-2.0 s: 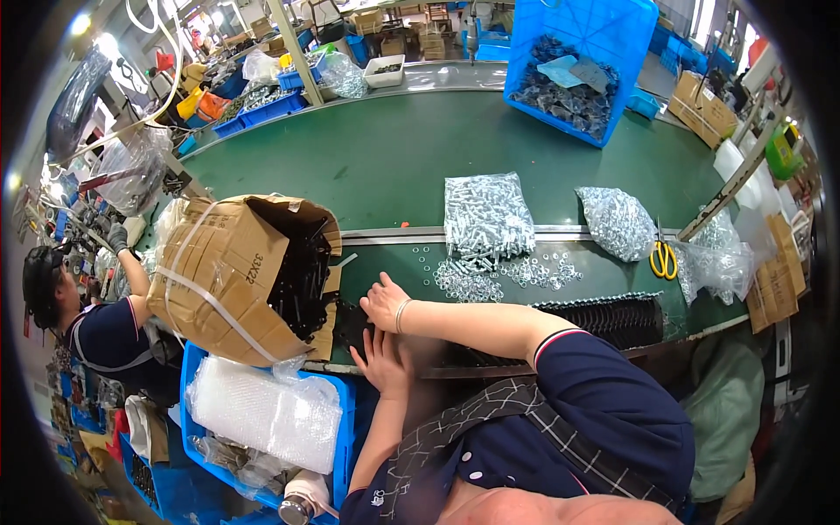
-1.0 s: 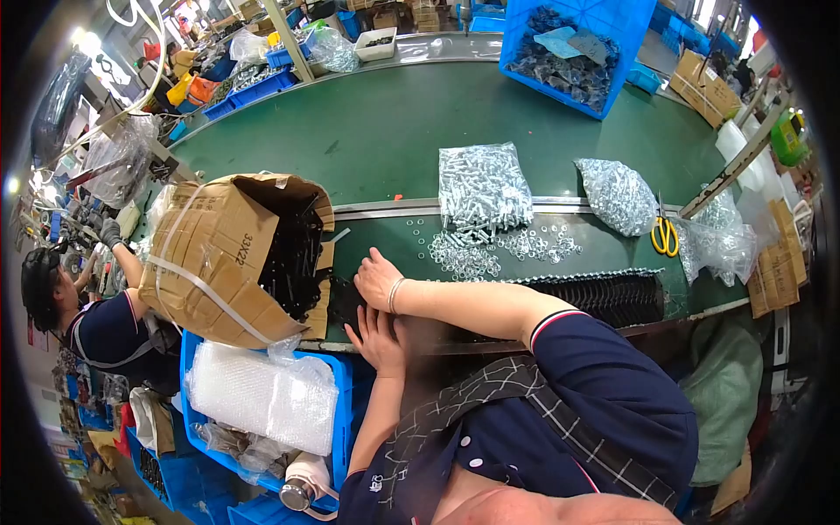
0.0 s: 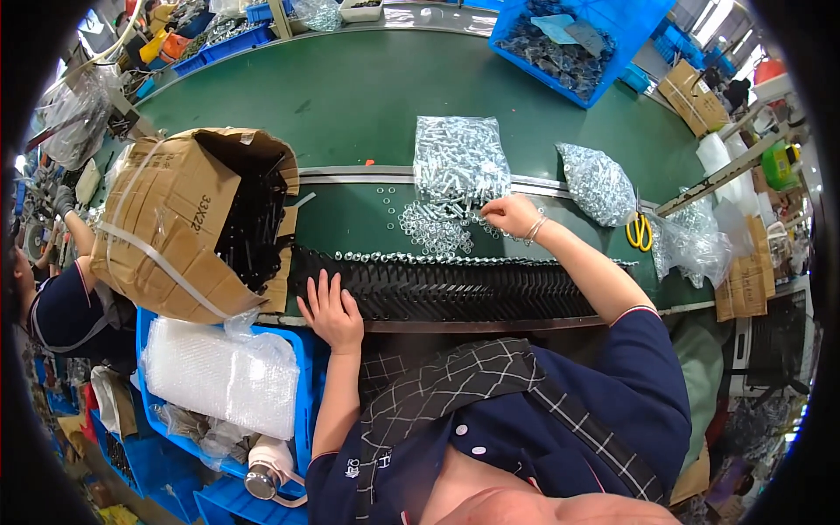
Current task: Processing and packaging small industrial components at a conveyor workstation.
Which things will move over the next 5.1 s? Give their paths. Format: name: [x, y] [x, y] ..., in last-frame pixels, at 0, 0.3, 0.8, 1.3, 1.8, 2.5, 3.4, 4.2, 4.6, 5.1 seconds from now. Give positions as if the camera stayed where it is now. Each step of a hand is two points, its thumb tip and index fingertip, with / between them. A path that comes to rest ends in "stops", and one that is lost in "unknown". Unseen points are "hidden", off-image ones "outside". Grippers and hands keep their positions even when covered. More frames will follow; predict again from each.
small silver bolt with washer: [479, 215] [475, 217] [402, 208] [316, 249] hidden hidden hidden hidden [330, 255] [330, 255]
left hand: [343, 292]/[335, 275] [344, 291]/[338, 275] [347, 292]/[339, 275] [349, 290]/[340, 273] [347, 292]/[339, 274] [346, 288]/[338, 271] [360, 277]/[348, 262] [351, 289]/[340, 270] [354, 293]/[341, 275] [343, 288]/[332, 272]
right hand: [485, 216]/[486, 216] [482, 222]/[483, 223] [409, 215]/[411, 210] [330, 259]/[333, 253] [322, 258]/[327, 249] [324, 255]/[327, 249] [344, 234]/[346, 229] [332, 258]/[338, 248] [423, 200]/[427, 195] [457, 206]/[455, 205]

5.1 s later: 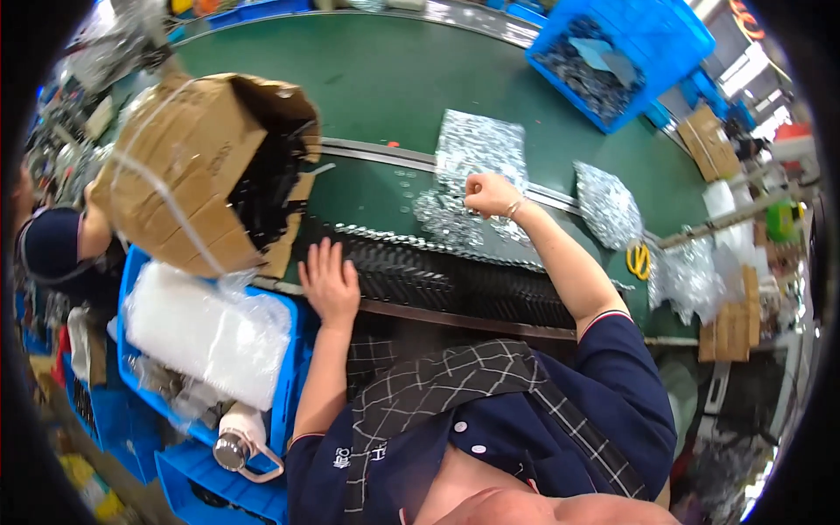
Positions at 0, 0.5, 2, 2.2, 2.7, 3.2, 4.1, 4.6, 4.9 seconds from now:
small silver bolt with washer: [470, 188] [512, 234] [324, 213] hidden hidden hidden [336, 223] stops
right hand: [473, 203]/[471, 202] [518, 237]/[514, 232] [338, 222]/[338, 217] [334, 228]/[337, 224] [327, 225]/[332, 218] [324, 224]/[331, 215] [445, 193]/[446, 191] [453, 198]/[453, 195] [454, 200]/[454, 196]

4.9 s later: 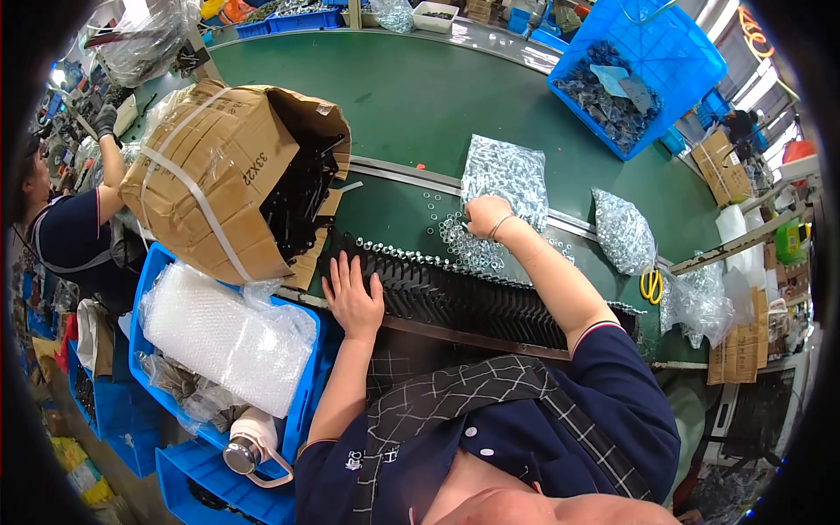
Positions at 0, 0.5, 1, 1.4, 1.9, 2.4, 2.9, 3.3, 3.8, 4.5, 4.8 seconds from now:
small silver bolt with washer: hidden [446, 216] [427, 224] [368, 215] [332, 232] hidden hidden hidden [347, 236] stops
right hand: [474, 224]/[474, 219] [451, 222]/[451, 214] [433, 232]/[432, 228] [380, 222]/[381, 215] [349, 244]/[353, 242] [321, 243]/[324, 241] [328, 241]/[333, 230] [332, 243]/[334, 225] [369, 228]/[379, 226] [443, 208]/[440, 204] [432, 208]/[429, 204]

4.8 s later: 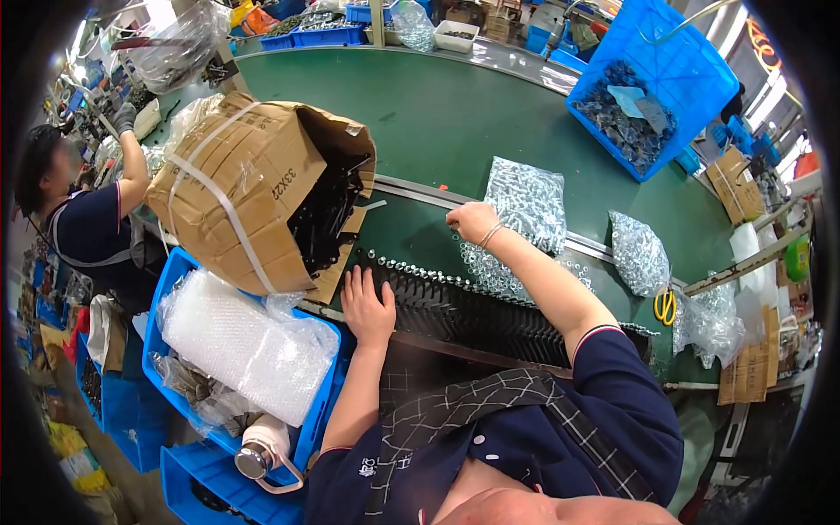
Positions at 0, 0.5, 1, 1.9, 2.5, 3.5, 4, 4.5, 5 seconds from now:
small silver bolt with washer: [449, 224] [450, 220] [430, 222] hidden hidden hidden hidden hidden hidden
right hand: [453, 227]/[450, 223] [457, 226]/[457, 223] [432, 223]/[437, 218] [368, 241]/[371, 241] [343, 248]/[344, 247] [339, 245]/[340, 244] [342, 248]/[340, 246] [345, 244]/[347, 239] [345, 250]/[349, 246]

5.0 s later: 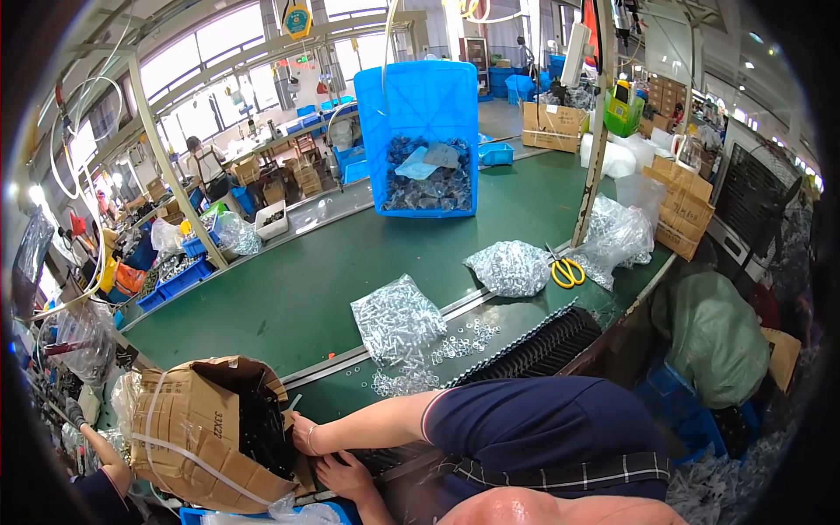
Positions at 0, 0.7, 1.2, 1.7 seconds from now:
left hand: [339, 451]/[326, 456] [340, 450]/[326, 453] [328, 451]/[312, 450] [320, 452]/[309, 451]
right hand: [304, 446]/[306, 441] [302, 446]/[302, 440] [458, 362]/[450, 348] [540, 327]/[555, 302]

